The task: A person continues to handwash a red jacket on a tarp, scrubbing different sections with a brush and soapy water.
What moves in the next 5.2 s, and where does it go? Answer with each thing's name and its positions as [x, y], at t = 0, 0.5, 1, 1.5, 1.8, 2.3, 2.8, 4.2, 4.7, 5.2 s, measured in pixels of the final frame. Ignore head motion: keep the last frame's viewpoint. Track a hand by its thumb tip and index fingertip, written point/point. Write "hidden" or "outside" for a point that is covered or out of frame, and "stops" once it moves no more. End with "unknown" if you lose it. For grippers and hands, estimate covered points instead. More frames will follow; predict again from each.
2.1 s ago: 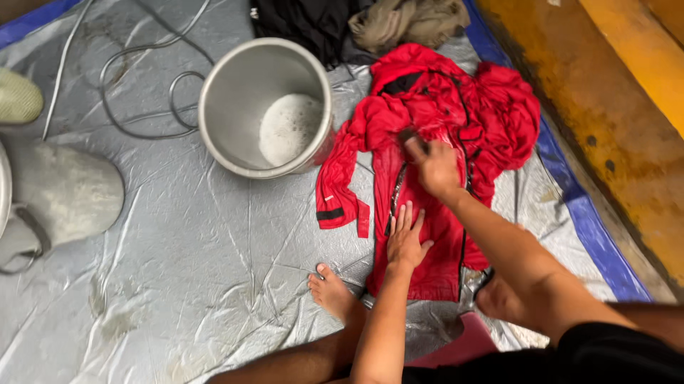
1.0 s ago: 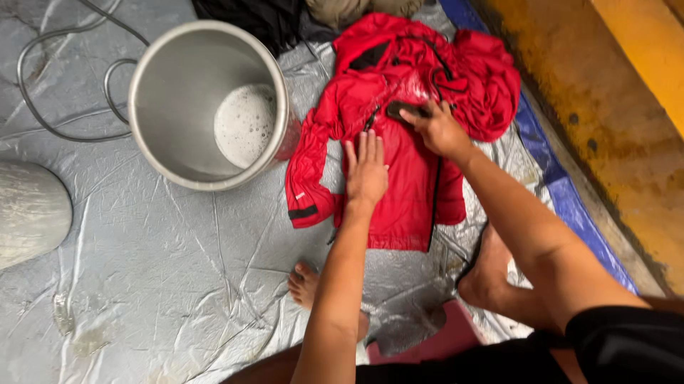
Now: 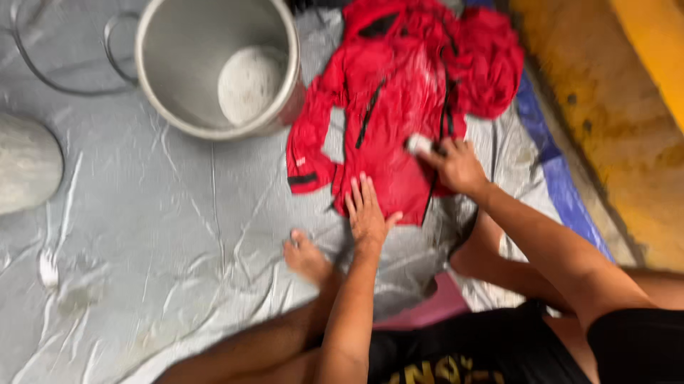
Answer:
dark scrub brush: [425, 147] [424, 179] [399, 106] [397, 109] [362, 144] [358, 109] [362, 169] [432, 138] [431, 137] [416, 193]
right hand: [433, 167]/[411, 154] [441, 192]/[413, 188] [399, 126]/[389, 99] [398, 128]/[382, 110] [379, 163]/[357, 151] [366, 134]/[345, 127] [376, 182]/[351, 177] [435, 160]/[415, 142] [431, 160]/[414, 137] [430, 201]/[403, 197]

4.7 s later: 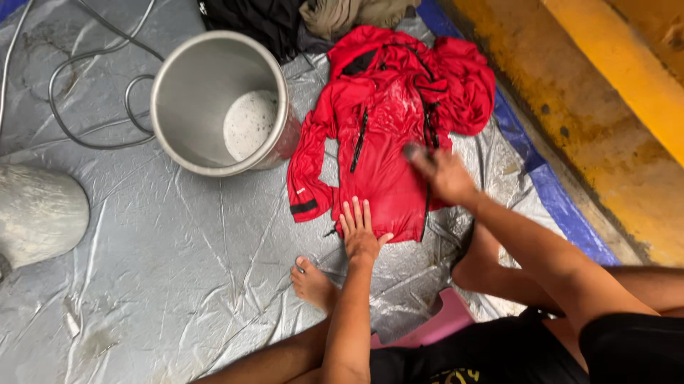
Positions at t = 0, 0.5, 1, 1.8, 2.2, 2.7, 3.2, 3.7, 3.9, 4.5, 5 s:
red jacket with black lining: [393, 128] [392, 132] [394, 127] [392, 126] [387, 129] [386, 131] [393, 136] [388, 131] [391, 136] [391, 138] [394, 144]
dark scrub brush: [418, 156] [408, 209] [407, 193] [420, 183] [372, 151] [357, 267] [376, 225] [412, 188] [400, 248] [401, 204] [420, 201]
left hand: [395, 240]/[367, 205] [394, 239]/[366, 204] [398, 240]/[389, 211] [421, 268]/[415, 230] [356, 234]/[354, 235] [355, 202]/[360, 196] [362, 201]/[361, 196] [372, 211]/[359, 194] [370, 214]/[358, 195] [367, 222]/[358, 197] [385, 235]/[388, 233]
right hand: [420, 177]/[402, 157] [422, 215]/[396, 213] [415, 211]/[394, 193] [417, 204]/[400, 185] [371, 166]/[376, 139] [361, 276]/[353, 265] [380, 229]/[372, 209] [411, 211]/[416, 187] [404, 261]/[393, 240] [405, 223]/[407, 202] [421, 223]/[425, 207]

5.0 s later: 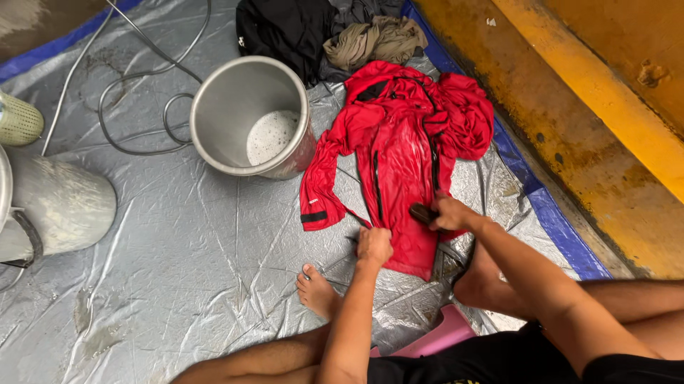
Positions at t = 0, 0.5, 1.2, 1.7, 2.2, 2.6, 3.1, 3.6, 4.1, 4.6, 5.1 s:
red jacket with black lining: [402, 162] [409, 173] [407, 175] [407, 176] [408, 181] [402, 176] [395, 168] [391, 169] [390, 173] [391, 174] [397, 169]
dark scrub brush: [424, 215] [437, 195] [473, 174] stops
left hand: [391, 247]/[393, 246] [402, 223]/[398, 227] [438, 238]/[439, 222] [417, 232]/[414, 228] [392, 187]/[371, 182] [362, 173]/[359, 171] [350, 202]/[335, 185] [374, 259]/[358, 236] [362, 247]/[355, 251] [333, 215]/[327, 206] [365, 270]/[357, 248]
right hand: [425, 236]/[429, 223] [433, 211]/[440, 195] [422, 171]/[425, 144] [427, 208]/[429, 202] [382, 256]/[377, 248] [392, 265]/[393, 255] [391, 250]/[397, 245] [367, 265]/[378, 265] [346, 261]/[351, 267] [352, 320]/[347, 320] [379, 231]/[370, 190]

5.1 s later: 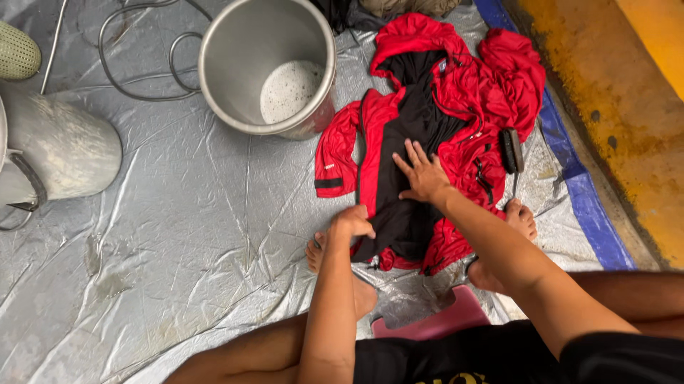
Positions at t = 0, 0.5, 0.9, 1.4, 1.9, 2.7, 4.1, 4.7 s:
dark scrub brush: [512, 150] [507, 146] [433, 135] [362, 111] [366, 113] [326, 133] [314, 118] [324, 118]
gray bucket of soapy water: [268, 65] [268, 65] [268, 65] [268, 65] [268, 65] [268, 65] [309, 103] [319, 92]
left hand: [380, 244]/[373, 220] [403, 179]/[387, 153] [402, 188]/[389, 163] [399, 189]/[382, 158] [398, 186]/[385, 159] [335, 150]/[332, 146] [315, 175]/[281, 184] [322, 165]/[283, 170]
right hand: [398, 204]/[393, 160] [488, 152]/[516, 135] [423, 152]/[436, 130] [357, 125]/[348, 101] [368, 128]/[353, 117] [337, 156]/[328, 126] [312, 132]/[314, 119] [323, 122]/[323, 117]

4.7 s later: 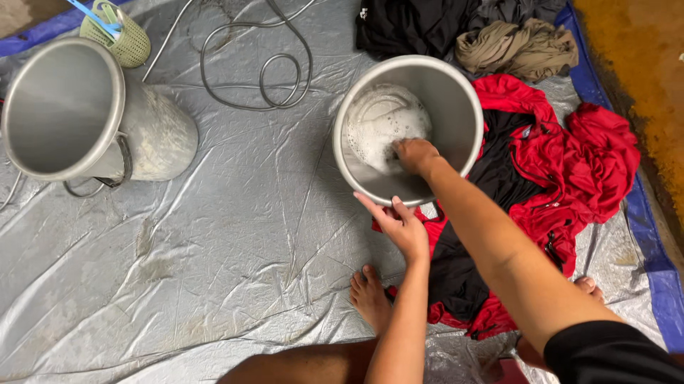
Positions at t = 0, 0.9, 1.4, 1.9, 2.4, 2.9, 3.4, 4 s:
red jacket with black lining: [504, 201] [508, 184] [508, 181] [505, 189] [507, 189] [507, 192] [508, 194] [502, 192]
dark scrub brush: [398, 153] [458, 148] [479, 123] [467, 124] [448, 157] [445, 171] [443, 206] [470, 138]
gray bucket of soapy water: [408, 130] [373, 85] stops
left hand: [397, 202]/[355, 198] [462, 237]/[452, 207] [464, 238]/[453, 206] [461, 244]/[453, 207] [451, 256]/[453, 231] [455, 263]/[443, 232] [451, 265]/[442, 234] [450, 266]/[446, 232]
right hand: [396, 156]/[395, 150] [469, 165]/[454, 150] [461, 134]/[459, 114] [455, 138]/[450, 116] [445, 176]/[435, 156] [445, 188]/[434, 169] [451, 219]/[431, 208] [467, 157]/[460, 141]

